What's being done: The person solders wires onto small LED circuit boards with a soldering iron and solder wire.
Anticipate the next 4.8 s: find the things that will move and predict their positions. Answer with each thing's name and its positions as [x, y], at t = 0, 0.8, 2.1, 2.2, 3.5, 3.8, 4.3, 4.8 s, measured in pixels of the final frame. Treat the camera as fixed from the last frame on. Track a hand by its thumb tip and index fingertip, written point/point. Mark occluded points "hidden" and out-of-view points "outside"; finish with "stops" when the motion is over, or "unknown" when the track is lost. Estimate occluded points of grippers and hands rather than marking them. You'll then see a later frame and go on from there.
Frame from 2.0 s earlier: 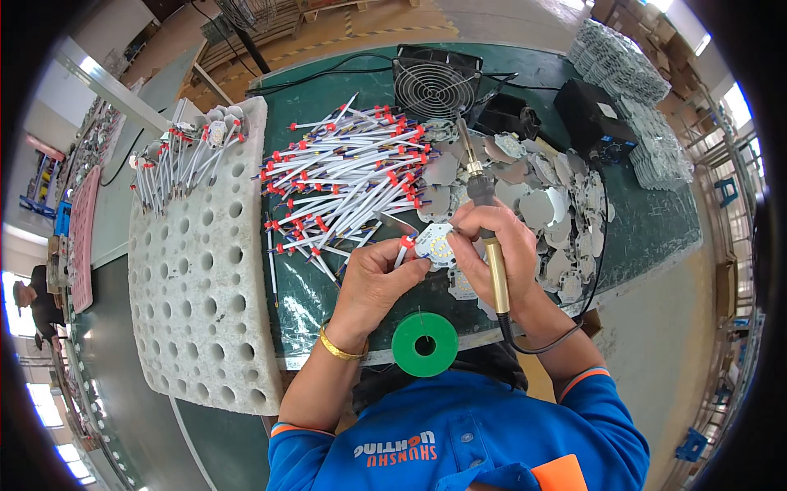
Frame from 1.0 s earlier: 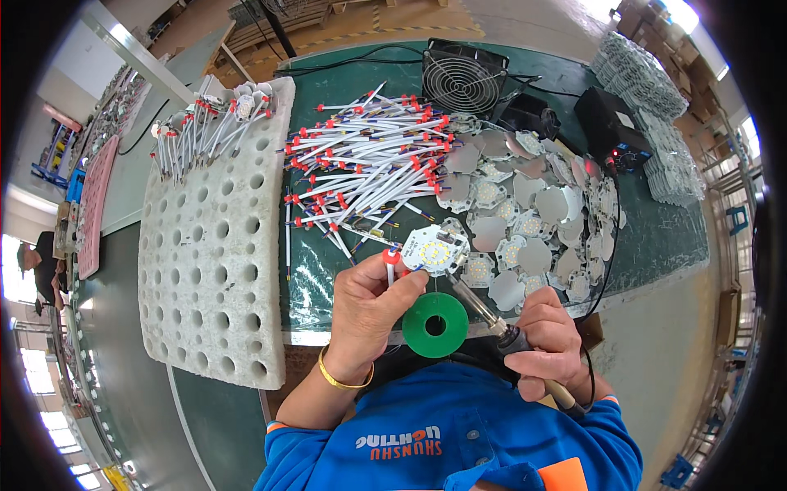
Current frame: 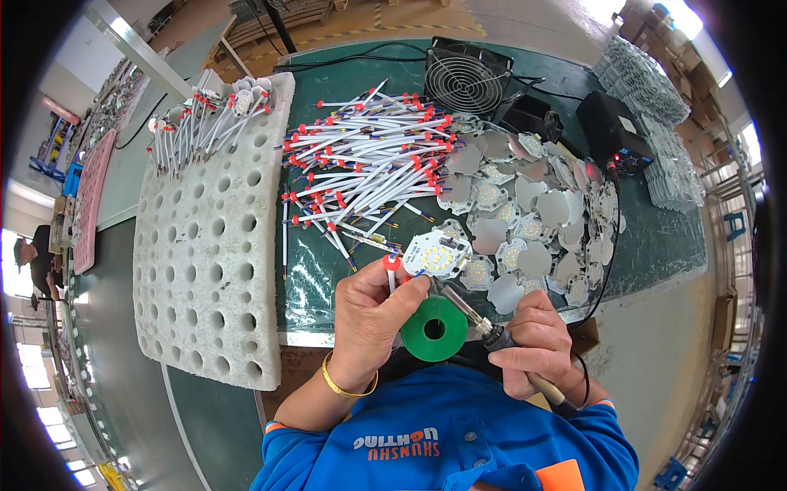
soldering iron: [500, 342] [483, 219] [510, 245] [519, 249] [504, 347] [497, 335] [500, 272] [485, 255]
bunch of red-collared wires with LED boards: [391, 261] [405, 242] [397, 252] [393, 255] [370, 286] [372, 272] [383, 256] [385, 245]
white LED circuit board: [437, 255] [449, 242] [452, 259] [454, 262] [454, 293] [450, 283] [453, 277] [458, 276]
left hand: [423, 280]/[424, 278] [433, 262]/[433, 258] [426, 265]/[434, 252] [426, 267]/[434, 252] [427, 301]/[433, 286] [424, 290]/[430, 277] [422, 270]/[434, 265] [428, 264]/[436, 262]
right hand: [503, 354]/[491, 355] [464, 249]/[474, 231] [478, 272]/[501, 264] [487, 278]/[508, 268] [506, 360]/[495, 364] [504, 345]/[494, 347] [490, 295]/[494, 285] [469, 276]/[479, 261]

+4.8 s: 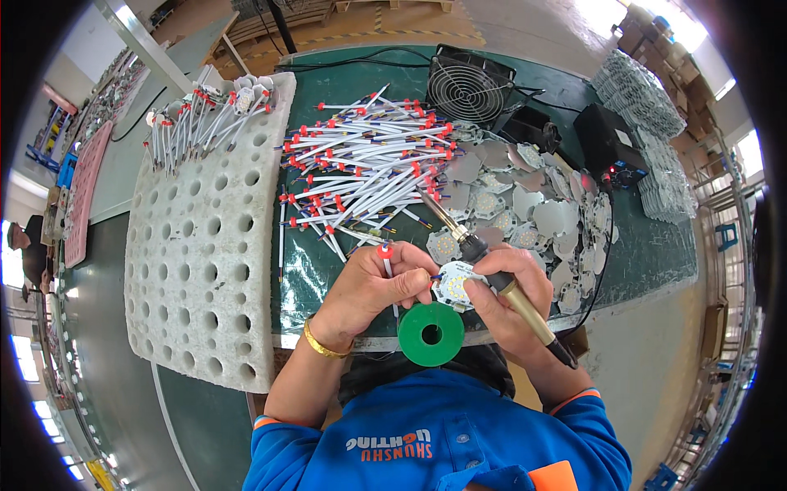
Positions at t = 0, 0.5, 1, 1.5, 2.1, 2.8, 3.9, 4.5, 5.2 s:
soldering iron: [484, 263] [480, 256] [509, 283] [508, 293] [540, 255] [523, 229] [487, 224] [503, 218] [538, 256]
bunch of red-collared wires with LED boards: [385, 250] [405, 256] [320, 232] [341, 227] [419, 192] [364, 212] [400, 221] [403, 237] [383, 254]
white LED circuit board: hidden hidden [492, 299] [496, 300] [507, 276] [488, 249] [451, 237] [467, 231] [446, 245]
left hand: [428, 271]/[435, 269] [436, 262]/[434, 283] [301, 236]/[358, 247] [366, 235]/[367, 224] [424, 209]/[417, 193] [388, 212]/[403, 204] [430, 240]/[438, 237] [443, 248]/[446, 241] [422, 264]/[424, 256]
right hand: [468, 283]/[480, 269] [463, 282]/[479, 261] [495, 318]/[504, 301] [503, 324]/[499, 308] [504, 279]/[529, 266] [495, 253]/[522, 234] [460, 246]/[481, 227] [470, 241]/[496, 218] [493, 293]/[510, 279]

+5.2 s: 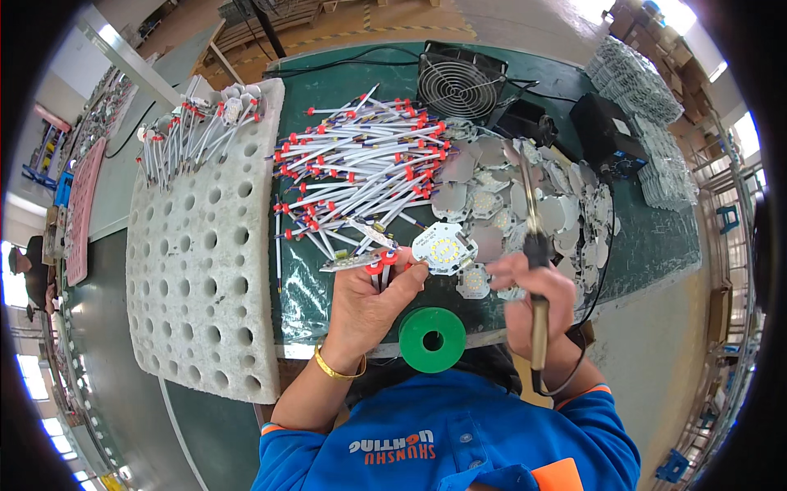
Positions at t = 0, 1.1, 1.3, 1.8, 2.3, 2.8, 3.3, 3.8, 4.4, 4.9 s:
soldering iron: [537, 255] [499, 270] [483, 264] [482, 257] [466, 261] [480, 242] [485, 229] [462, 235] [451, 237] [491, 253]
bunch of red-collared wires with LED boards: [379, 260] [374, 293] [371, 289] [370, 282] [368, 288] [361, 275] [369, 270] [372, 270] [373, 263] [369, 275]
white LED circuit board: [443, 248] [443, 287] [436, 284] [432, 283] [427, 287] [438, 264] [444, 248] [425, 257] [421, 259] [426, 270]
left hand: [419, 269]/[421, 261] [418, 306]/[416, 295] [413, 304]/[411, 295] [410, 302]/[416, 296] [406, 312]/[408, 296] [397, 289]/[410, 271] [425, 296]/[420, 276] [423, 290]/[418, 278] [424, 281]/[416, 287] [423, 295]/[411, 304]
right hand: [492, 295]/[509, 281] [458, 315]/[489, 291] [453, 300]/[475, 286] [445, 299]/[474, 278] [442, 298]/[459, 283] [456, 268]/[473, 260] [458, 251]/[478, 245] [444, 256]/[455, 247] [441, 267]/[446, 251] [460, 296]/[481, 270]

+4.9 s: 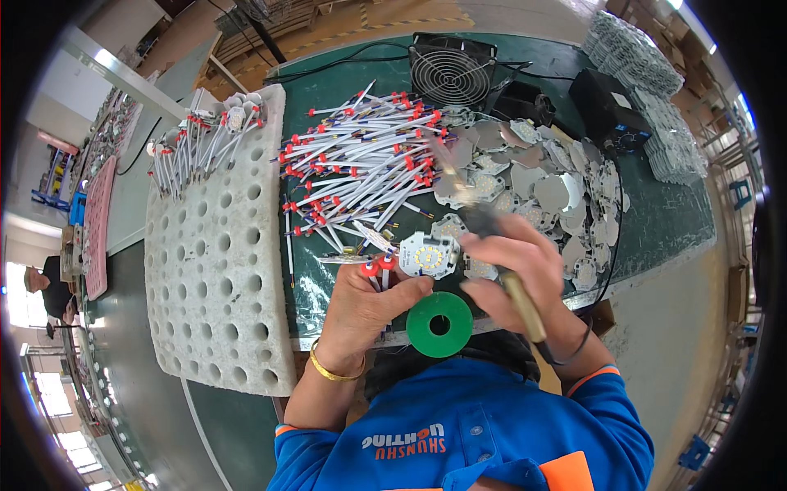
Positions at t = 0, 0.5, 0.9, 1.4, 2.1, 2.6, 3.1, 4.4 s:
soldering iron: [488, 233] [522, 340] [516, 347] [514, 337] [461, 224] [475, 244] [482, 253] [520, 351]
bunch of red-collared wires with LED boards: [374, 263] [377, 277] [375, 281] [375, 280] [393, 265] [379, 259] [390, 280] [386, 310]
white LED circuit board: [429, 255] [435, 268] [434, 273] [434, 271] [438, 260] [444, 263] [454, 274] [462, 302]
left hand: [428, 280]/[416, 290] [433, 293]/[418, 289] [432, 298]/[418, 289] [431, 293]/[420, 286] [439, 284]/[434, 285] [430, 280]/[431, 256] [433, 289]/[431, 272] [436, 319]/[437, 300]
right hand: [462, 278]/[478, 250] [525, 356]/[521, 356] [522, 363]/[514, 368] [521, 350]/[511, 352] [447, 258]/[457, 237] [451, 268]/[466, 261] [460, 278]/[479, 271] [521, 370]/[513, 374]

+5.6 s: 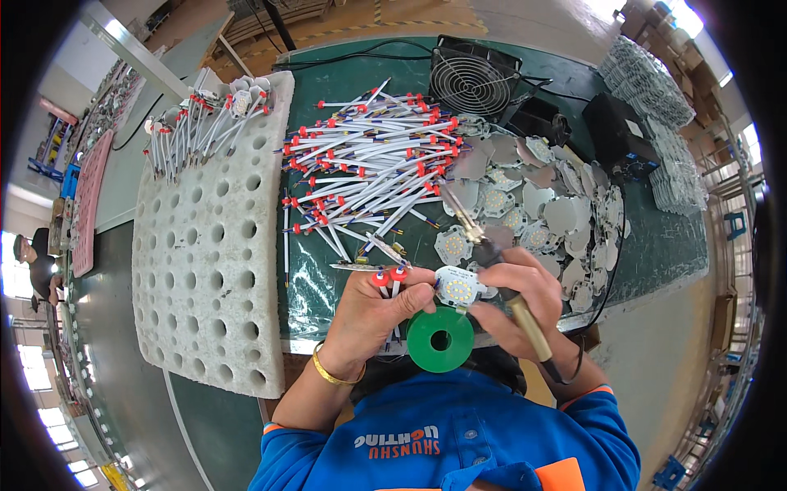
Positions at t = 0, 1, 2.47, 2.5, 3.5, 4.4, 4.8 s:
soldering iron: [494, 264] [481, 251] [493, 256] [494, 256] [528, 198] [505, 201] [512, 199]
bunch of red-collared wires with LED boards: [389, 273] [396, 251] [426, 174] [427, 179] [419, 205] [413, 206] [403, 205]
white LED circuit board: hidden hidden [472, 278] [473, 277] [485, 203] [459, 213] [464, 202]
left hand: [430, 289]/[435, 274] [425, 263]/[438, 265] [436, 188]/[425, 176] [438, 190]/[426, 178] [436, 229]/[444, 226] [436, 231]/[447, 229] [440, 231]/[438, 224]
right hand: [476, 297]/[486, 277] [465, 276]/[477, 261] [480, 290]/[479, 273] [481, 288]/[481, 271] [489, 209]/[514, 197] [465, 225]/[492, 196] [471, 214]/[499, 192]

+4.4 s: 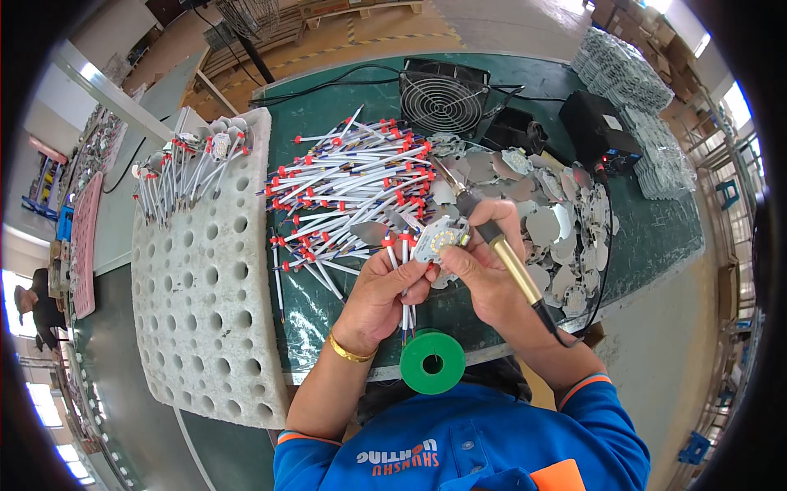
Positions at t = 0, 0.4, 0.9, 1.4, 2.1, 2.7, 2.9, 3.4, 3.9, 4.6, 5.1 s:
soldering iron: [483, 223] [491, 220] [482, 231] [526, 269] [504, 393] [495, 391] [491, 393] [490, 393] [480, 386] [495, 269] [481, 289]
bunch of red-collared wires with LED boards: [395, 237] [385, 237] [382, 243] [354, 273] [372, 323] [376, 325] [374, 324] [376, 325] [371, 319] [387, 309] [378, 299]
white LED circuit board: [440, 239] [444, 227] [433, 233] [408, 262] [433, 317] [438, 321] [437, 320] [438, 320] [429, 311] [443, 312] [446, 310]
left hand: [419, 259]/[430, 255] [424, 258]/[421, 251] [420, 254]/[417, 254] [395, 289]/[391, 290] [416, 336]/[411, 338] [420, 342]/[414, 339] [418, 341]/[412, 342] [419, 342]/[417, 339] [413, 334]/[410, 338] [427, 330]/[426, 327] [415, 318]/[419, 301]
right hand: [445, 252]/[470, 219] [451, 240]/[477, 214] [444, 246]/[469, 227] [477, 301]/[503, 287] [498, 427]/[493, 410] [490, 402]/[482, 406] [488, 400]/[478, 406] [488, 401]/[477, 406] [480, 393]/[467, 398] [462, 302]/[480, 290] [451, 311]/[472, 313]

